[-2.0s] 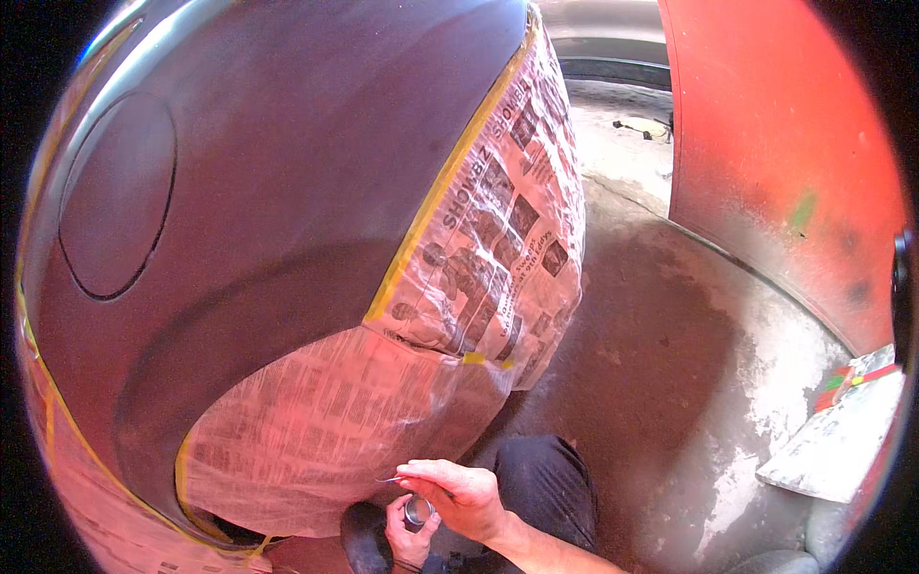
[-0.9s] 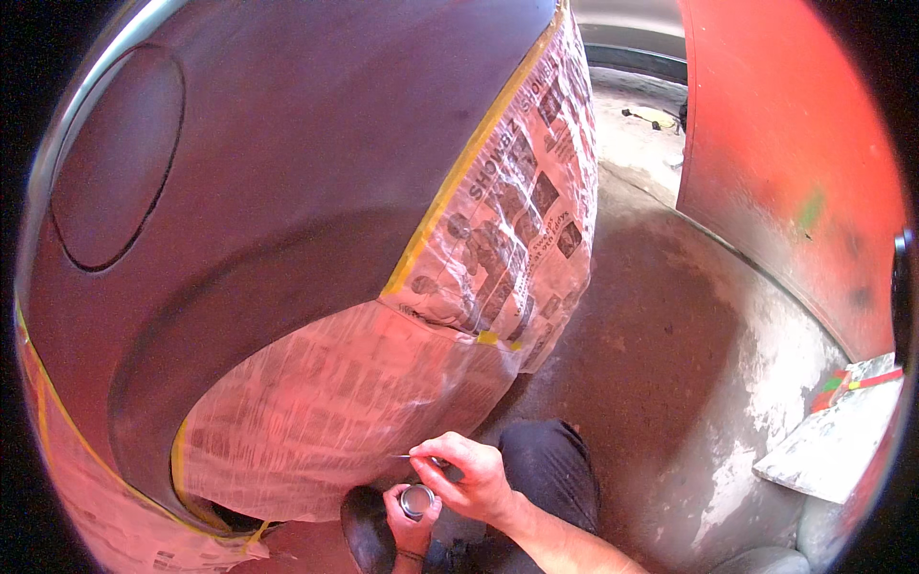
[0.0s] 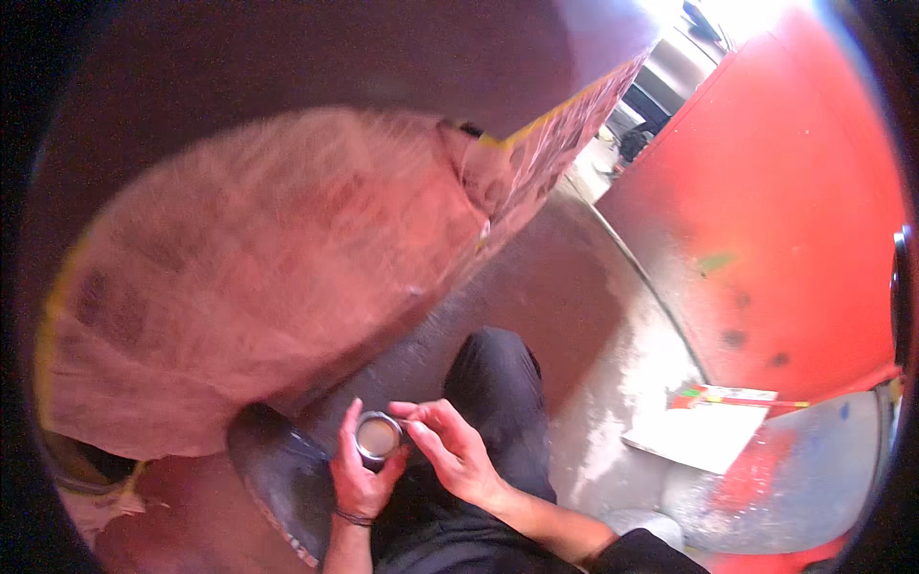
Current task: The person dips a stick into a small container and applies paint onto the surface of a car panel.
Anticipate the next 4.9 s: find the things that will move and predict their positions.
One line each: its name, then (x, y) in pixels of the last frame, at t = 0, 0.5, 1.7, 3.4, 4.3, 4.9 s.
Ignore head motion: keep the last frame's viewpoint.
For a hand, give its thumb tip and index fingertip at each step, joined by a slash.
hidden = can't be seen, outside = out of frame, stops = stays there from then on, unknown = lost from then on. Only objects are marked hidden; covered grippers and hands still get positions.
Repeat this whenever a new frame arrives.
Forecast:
small round paint container: (378, 438) (390, 444) (398, 445) (391, 402) (402, 398) (393, 398)
thin paint stick: (398, 419) (414, 426) (428, 417) hidden hidden (636, 1)
left hand: (409, 448)/(351, 402) (418, 461)/(372, 414) (427, 454)/(380, 421) (425, 411)/(369, 374) (435, 410)/(389, 374) (425, 409)/(381, 371)
right hand: (413, 427)/(406, 420) (425, 431)/(418, 425) (438, 421)/(429, 417) (420, 411)/(410, 402) (683, 14)/(680, 17) (655, 0)/(661, 9)

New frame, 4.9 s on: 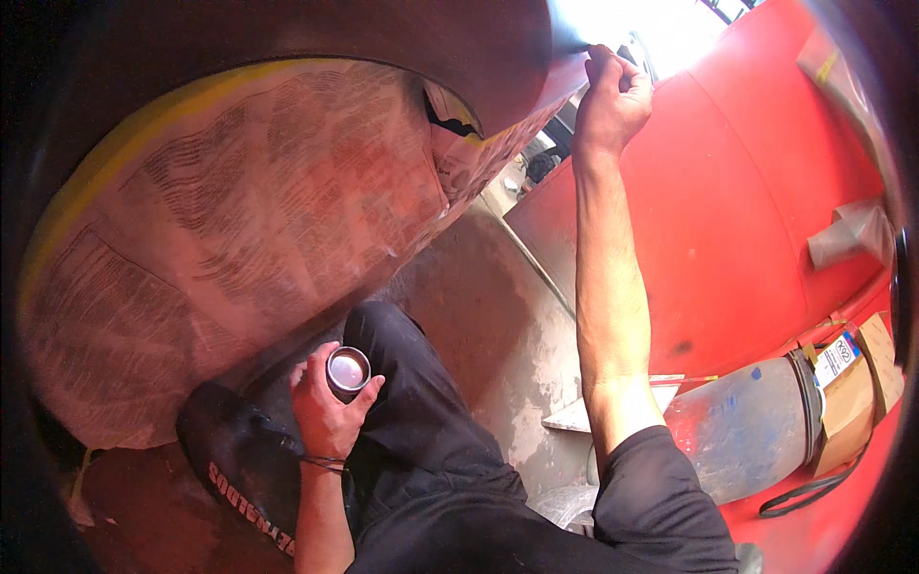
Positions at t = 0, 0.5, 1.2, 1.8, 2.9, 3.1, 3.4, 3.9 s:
thin paint stick: (589, 49) (585, 49) (583, 49) (586, 48) (561, 82) (573, 78) (560, 59) (558, 58)
right hand: (604, 51)/(605, 56) (593, 48)/(601, 57) (594, 47)/(601, 55) (597, 51)/(599, 57) (572, 97)/(564, 91) (581, 85)/(579, 86) (572, 68)/(574, 73) (567, 63)/(571, 71)

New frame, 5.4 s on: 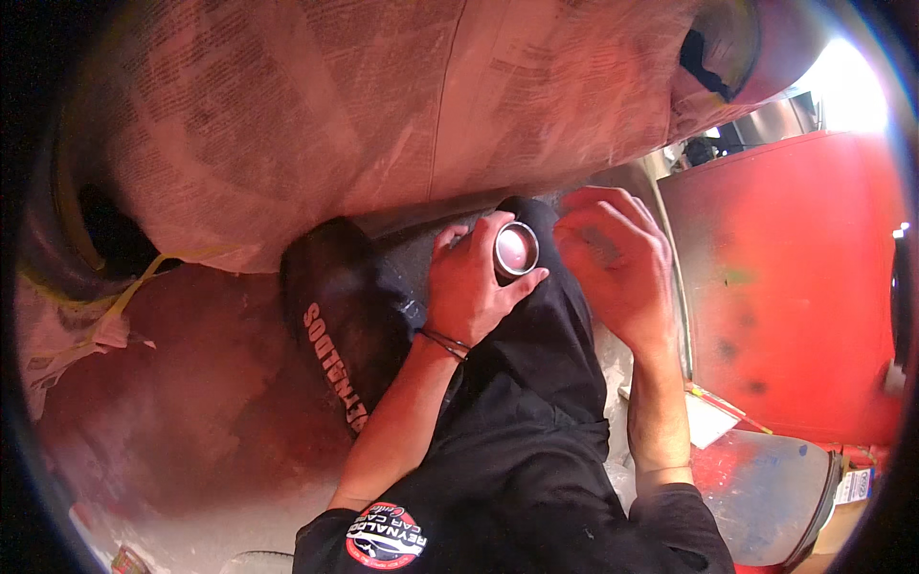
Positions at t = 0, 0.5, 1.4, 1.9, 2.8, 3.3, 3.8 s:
thin paint stick: hidden (533, 244) (810, 97) (805, 84) stops
right hand: (572, 235)/(573, 218) (545, 254)/(549, 242) (819, 111)/(810, 105) (817, 97)/(806, 95) (814, 99)/(806, 94) (803, 94)/(801, 93) (810, 99)/(803, 95)

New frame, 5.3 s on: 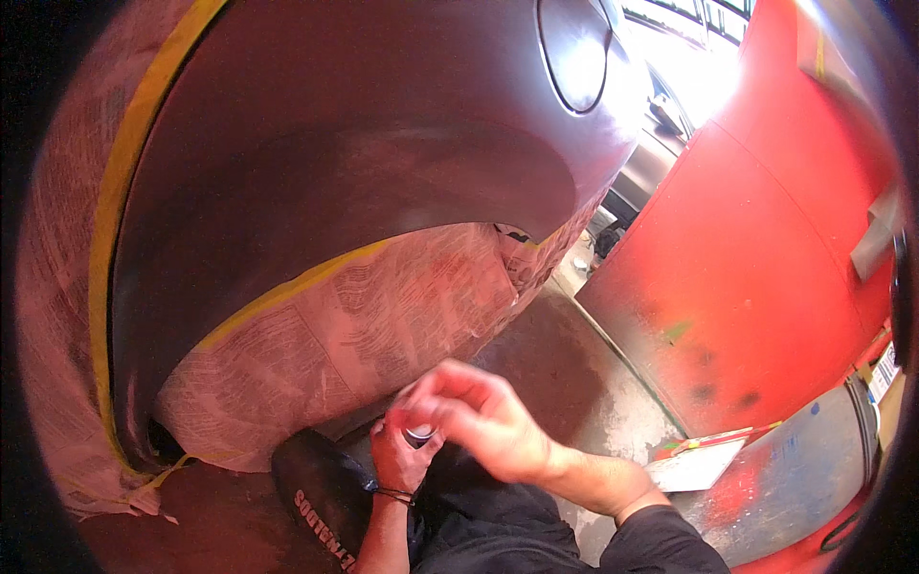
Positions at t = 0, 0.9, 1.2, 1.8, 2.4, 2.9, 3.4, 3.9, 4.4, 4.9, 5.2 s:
small round paint container: (418, 432) (378, 449) (393, 451) (379, 446) (401, 442) (413, 447) (411, 441) stops
left hand: (446, 434)/(409, 406) (407, 454)/(366, 431) (411, 454)/(388, 439) (408, 446)/(369, 429) (428, 448)/(388, 424) (442, 455)/(404, 428) (440, 448)/(402, 422) stops
right hand: (416, 404)/(405, 407) outside (370, 530)/(368, 532) unknown

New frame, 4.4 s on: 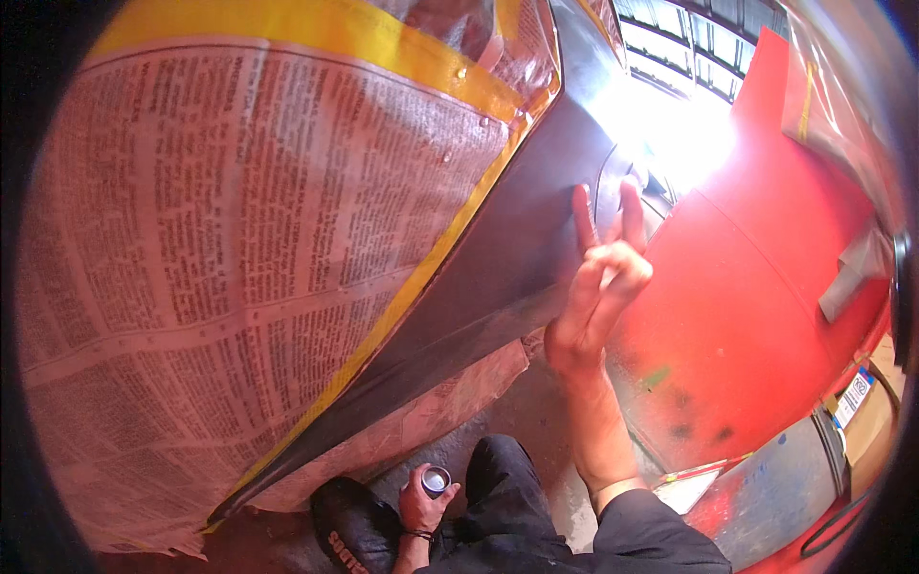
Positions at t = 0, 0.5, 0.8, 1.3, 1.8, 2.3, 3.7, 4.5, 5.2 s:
small round paint container: (435, 481) (436, 478) (438, 478) (460, 438) (457, 445) (448, 447) (431, 469) stops
thin paint stick: hidden hidden hidden (490, 415) (471, 436) (505, 405) (596, 213) (618, 221) (640, 243)
left hand: (459, 486)/(426, 466) (461, 482)/(429, 461) (463, 484)/(429, 463) (485, 449)/(441, 417) (474, 454)/(440, 418) (475, 452)/(433, 425) (452, 475)/(423, 455) stops
right hand: (585, 261)/(584, 255) (592, 310)/(594, 302) (625, 264)/(626, 252) (507, 418)/(507, 409) (487, 441)/(487, 433) (523, 413)/(526, 404) (600, 233)/(601, 233) (621, 237)/(619, 234) (643, 255)/(642, 255)

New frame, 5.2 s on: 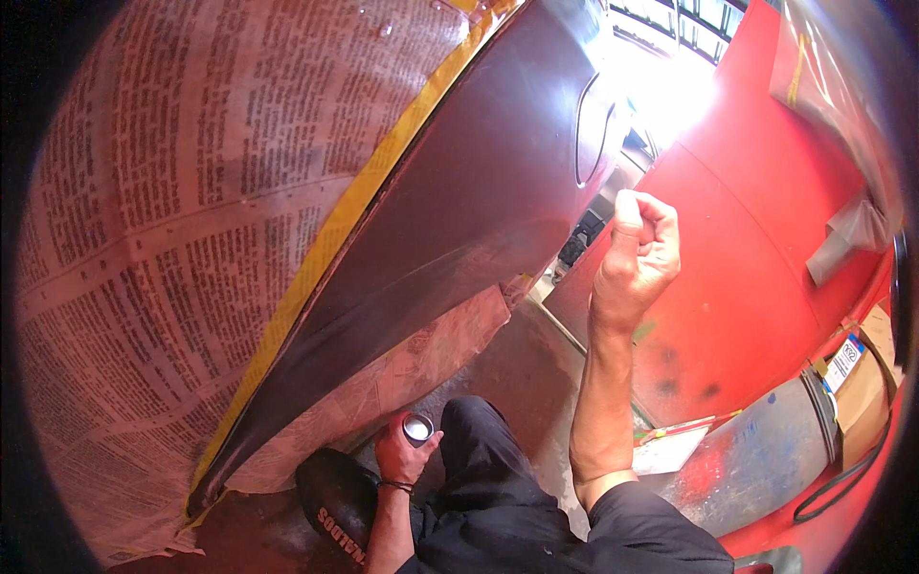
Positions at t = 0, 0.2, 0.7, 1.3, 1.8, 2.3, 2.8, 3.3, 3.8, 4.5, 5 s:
small round paint container: (416, 429) (416, 429) (417, 427) (419, 425) (419, 426) (420, 424) (444, 412) (506, 339) (500, 346) (459, 431) (445, 431)
thin paint stick: (623, 184) (600, 159) (584, 156) (584, 152) (580, 156) (615, 183) (579, 256) (540, 316) (534, 326) (549, 254) (549, 257)
left hand: (439, 435)/(408, 416) (441, 436)/(408, 415) (440, 433)/(409, 415) (442, 432)/(410, 413) (442, 432)/(411, 413) (441, 430)/(410, 412) (472, 421)/(436, 391) (532, 356)/(495, 308) (520, 364)/(487, 318) (483, 439)/(449, 413) (471, 438)/(437, 414)
right hand: (628, 196)/(627, 197) (604, 171)/(605, 172) (591, 162)/(595, 160) (587, 159)/(591, 161) (582, 164)/(586, 164) (616, 193)/(615, 191) (588, 269)/(592, 264) (556, 323)/(561, 311) (551, 330)/(556, 321) (566, 251)/(565, 246) (567, 253)/(565, 248)

